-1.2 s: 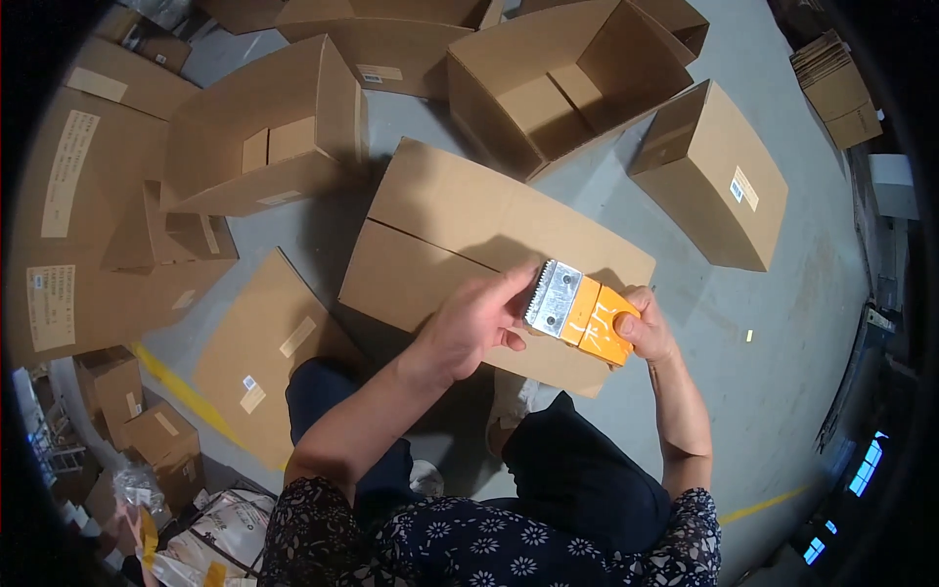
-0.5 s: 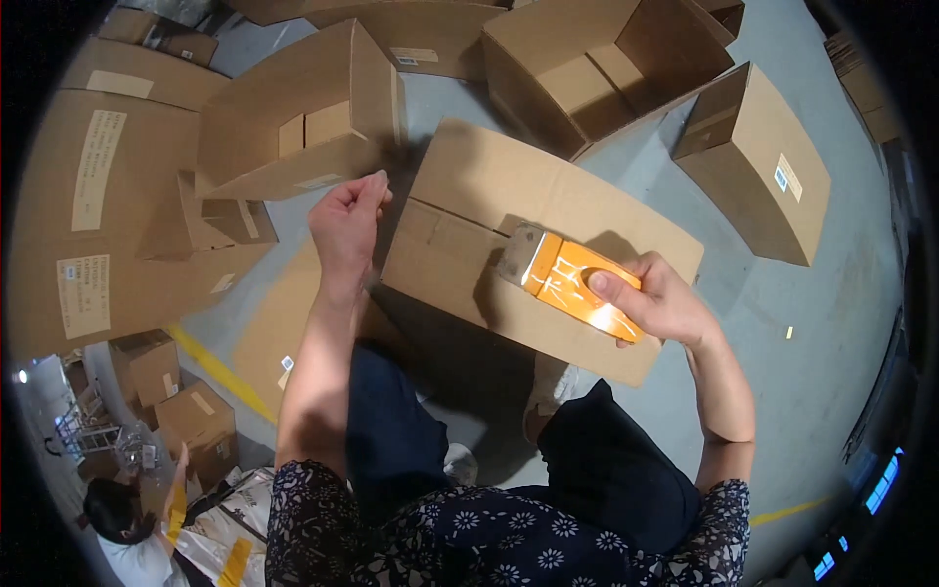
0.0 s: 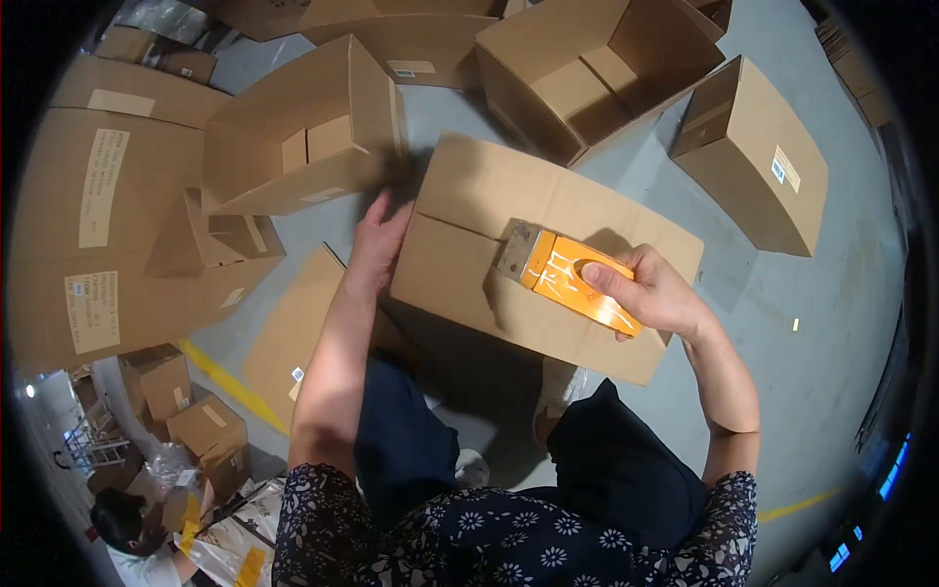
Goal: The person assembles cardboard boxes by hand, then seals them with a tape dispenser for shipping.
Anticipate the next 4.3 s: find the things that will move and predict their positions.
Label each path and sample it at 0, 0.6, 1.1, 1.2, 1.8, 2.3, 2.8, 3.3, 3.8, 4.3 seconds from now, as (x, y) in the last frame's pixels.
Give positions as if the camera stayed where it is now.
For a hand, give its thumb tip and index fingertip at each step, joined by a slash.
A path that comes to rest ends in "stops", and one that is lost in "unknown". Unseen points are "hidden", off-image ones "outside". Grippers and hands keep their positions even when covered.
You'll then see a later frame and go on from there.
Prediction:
orange tape dispenser: (572, 277) (591, 295) (721, 343) (717, 343) (718, 357) (664, 362) (693, 300) (728, 327) (757, 352) (789, 357)
assembled brown cardboard box: (540, 252) (570, 270) (582, 270) (584, 270) (566, 260) (563, 253) (577, 259) (773, 231) (717, 205) (717, 205)
flattened brown cardboard box: (304, 340) (304, 340) (304, 340) (304, 340) (304, 340) (304, 340) (304, 340) (304, 340) (362, 338) (314, 327)
left hand: (408, 197)/(395, 191) (486, 237)/(473, 159) unknown
right hand: (586, 271)/(592, 301) (608, 291)/(623, 323) (732, 346)/(736, 367) (724, 344)/(726, 364) (712, 353)/(723, 375) (656, 356)/(664, 373) (690, 291)/(676, 306) (776, 379)/(778, 367) (762, 341)/(749, 327) (774, 366)/(770, 338)

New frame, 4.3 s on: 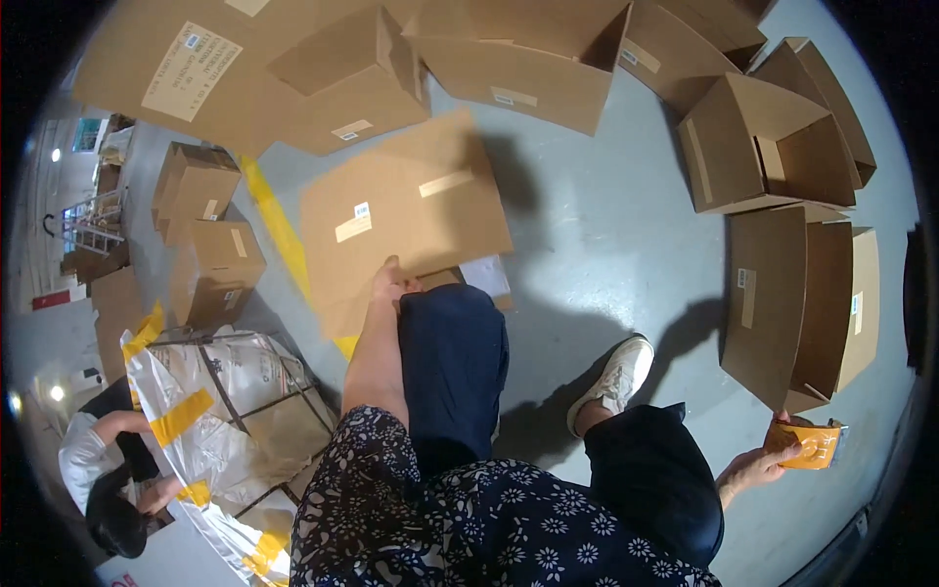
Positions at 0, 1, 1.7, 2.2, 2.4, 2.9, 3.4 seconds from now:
orange tape dispenser: (805, 445) (777, 264) (778, 395) (754, 388) (751, 401) (772, 404) (789, 376)
flattened brown cardboard box: (405, 208) (653, 236) (723, 282) (671, 299) (650, 295) (632, 288) (658, 287)
left hand: (400, 257)/(409, 262) (510, 263)/(508, 253) (602, 201)/(608, 193) (581, 256)/(577, 240) (540, 235)/(547, 221) (513, 244)/(523, 217) (521, 235)/(517, 218)
right hand: (795, 444)/(795, 426) (715, 328)/(736, 290) (757, 374)/(755, 372) (741, 341)/(721, 348) (737, 362)/(723, 364) (742, 365)/(739, 365) (751, 339)/(763, 346)

